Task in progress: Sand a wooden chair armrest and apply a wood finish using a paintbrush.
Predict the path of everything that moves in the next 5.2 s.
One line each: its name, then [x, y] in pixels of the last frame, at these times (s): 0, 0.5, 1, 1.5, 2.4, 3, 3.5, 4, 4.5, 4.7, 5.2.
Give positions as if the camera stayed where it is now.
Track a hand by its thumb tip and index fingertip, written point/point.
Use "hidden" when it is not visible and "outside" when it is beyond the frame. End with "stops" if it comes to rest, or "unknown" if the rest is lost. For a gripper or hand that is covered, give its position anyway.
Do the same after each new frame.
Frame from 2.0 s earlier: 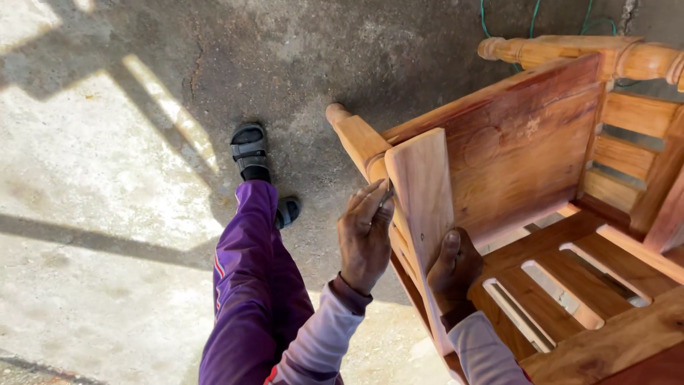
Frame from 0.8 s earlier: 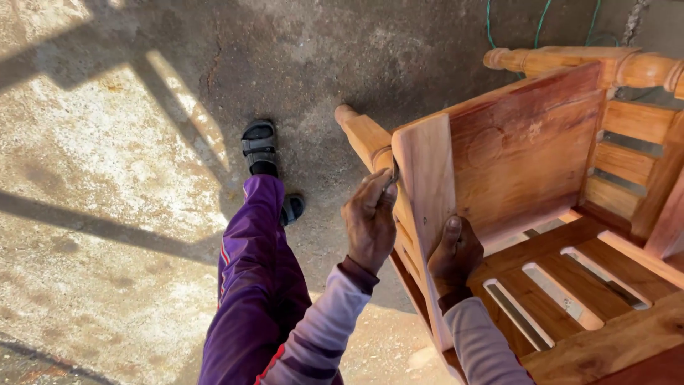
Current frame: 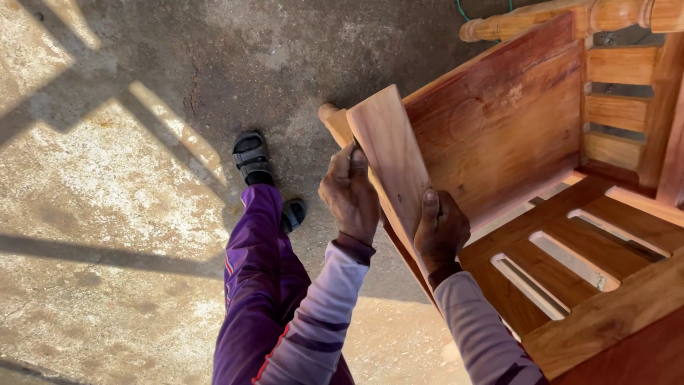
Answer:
dark sandpaper piece: [356, 145] [357, 140] [356, 139] [358, 146] [357, 138] [353, 138] [353, 173] [349, 148] [342, 109] [338, 104] [338, 98]
left hand: [361, 151]/[362, 140] [362, 155]/[359, 143] [361, 151]/[360, 141] [363, 154]/[365, 143] [360, 165]/[360, 153] [358, 165]/[359, 159] [359, 175]/[361, 166] [355, 159]/[354, 149] [347, 133]/[345, 113] [344, 129]/[342, 114] [342, 128]/[341, 109]

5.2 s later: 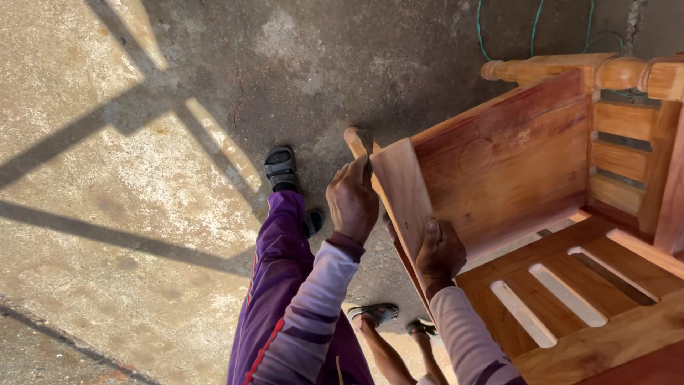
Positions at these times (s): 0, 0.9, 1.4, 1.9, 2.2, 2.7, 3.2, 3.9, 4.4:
dark sandpaper piece: [366, 144] [362, 149] [366, 134] [378, 128] [371, 133] [367, 139] [391, 128] [415, 122] [361, 138]
left hand: [367, 168]/[367, 153] [365, 168]/[365, 156] [365, 169]/[367, 152] [367, 167]/[369, 141] [368, 173]/[370, 147] [362, 171]/[370, 147] [384, 158]/[394, 137] [397, 149]/[410, 130] [340, 160]/[350, 147]

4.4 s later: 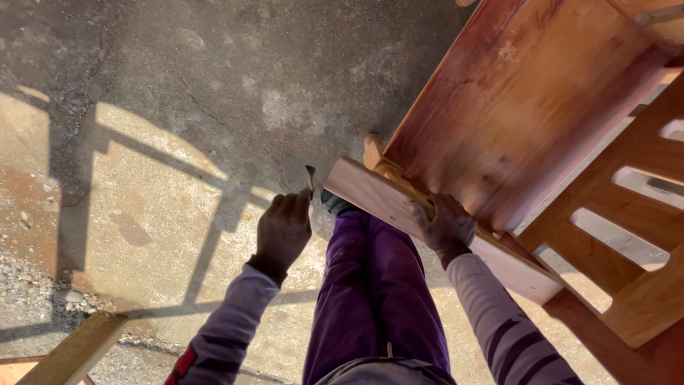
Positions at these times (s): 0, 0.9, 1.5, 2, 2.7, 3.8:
dark sandpaper piece: [310, 181] [327, 156] [322, 167] [320, 154] [316, 184] [360, 147]
left hand: [302, 205]/[305, 192] [334, 182]/[330, 163] [326, 193]/[325, 173] [331, 198]/[325, 176] [336, 206]/[324, 188] [343, 177]/[354, 160]

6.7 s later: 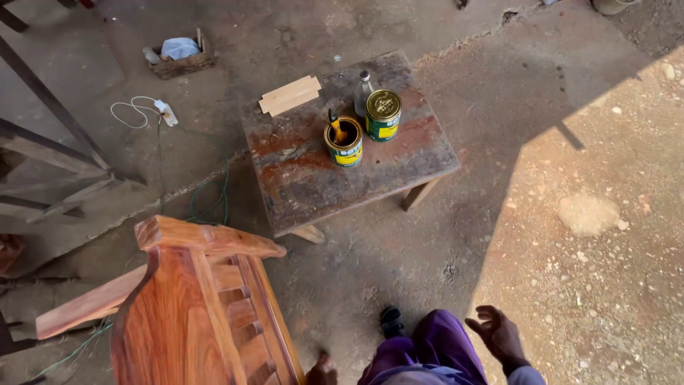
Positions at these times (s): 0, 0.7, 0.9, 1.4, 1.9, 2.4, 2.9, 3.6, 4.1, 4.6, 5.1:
orange and black paintbrush: [336, 126] [342, 150] [338, 150] [326, 165] [334, 320] outside outside outside outside outside outside
open can of wood finish: [344, 142] [347, 156] [346, 159] [336, 165] [335, 292] outside outside outside outside outside outside
left hand: [323, 346]/[322, 346] [344, 132]/[336, 127] [341, 133]/[333, 131] [322, 152]/[313, 159] [328, 332]/[319, 335] outside outside outside outside outside outside
right hand: [466, 323]/[478, 311] [343, 165]/[354, 117] [346, 166]/[350, 119] [333, 165]/[326, 123] [345, 310]/[303, 271] outside outside outside outside outside outside

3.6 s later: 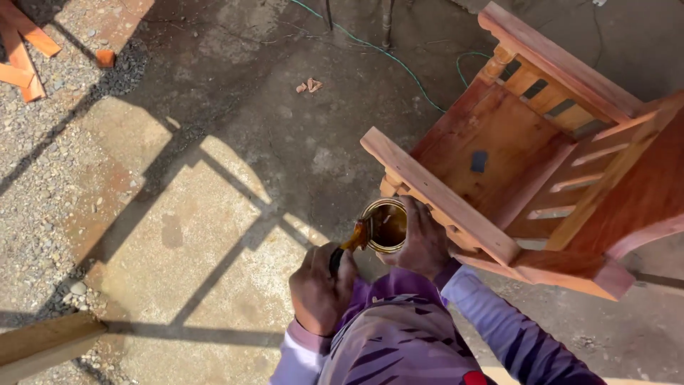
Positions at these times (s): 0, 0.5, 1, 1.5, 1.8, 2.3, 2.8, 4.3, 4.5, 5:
orange and black paintbrush: [351, 243] [294, 142] [308, 66] [330, 46] [332, 60] [349, 106] [389, 124] [469, 133] [476, 155] [503, 241]
open can of wood finish: [387, 226] [335, 157] [335, 105] [348, 87] [341, 104] [353, 143] [381, 155] [395, 175] [380, 187] [387, 216]
left hand: [345, 255]/[339, 247] [282, 133]/[272, 130] [295, 39]/[293, 23] outside [322, 14]/[340, 23] [347, 77]/[361, 85] [398, 99]/[404, 111] [500, 108]/[494, 115] [503, 133]/[501, 139] [504, 237]/[518, 245]
right hand: [380, 254]/[402, 196] [317, 162]/[354, 121] [319, 104]/[364, 68] [326, 66]/[378, 63] [321, 74]/[366, 93] [339, 115]/[376, 151] [369, 130]/[402, 167] [402, 144]/[402, 191] [389, 158]/[389, 205] [398, 198]/[404, 247]

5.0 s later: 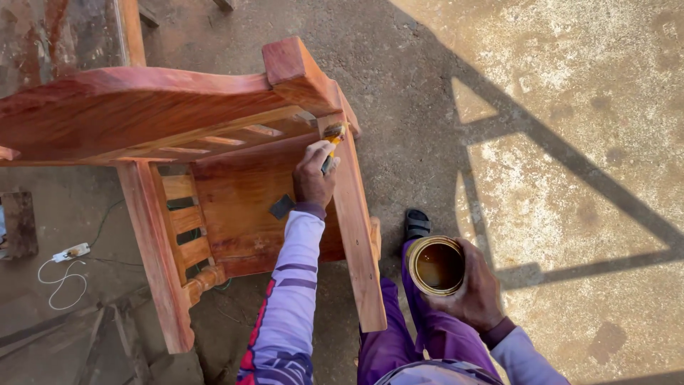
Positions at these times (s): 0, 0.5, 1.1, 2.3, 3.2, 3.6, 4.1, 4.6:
orange and black paintbrush: [331, 148] [358, 224] [338, 178] [329, 188] [337, 133] [333, 146] [315, 138] [310, 168]
open can of wood finish: [436, 265] [452, 244] [469, 246] [413, 293] [418, 305] [421, 304] [413, 300] [410, 302]
left hand: [336, 162]/[331, 146] [359, 232]/[358, 218] [338, 177]/[338, 163] [328, 194]/[327, 184] [349, 154]/[349, 140] [338, 158]/[338, 146] [320, 157]/[318, 145] [313, 184]/[309, 171]
right hand: [424, 292]/[459, 237] [439, 274]/[479, 216] [453, 276]/[496, 223] [394, 309]/[448, 282] [394, 317]/[454, 299] [397, 318]/[457, 299] [392, 316]/[454, 299] [387, 316]/[445, 298]

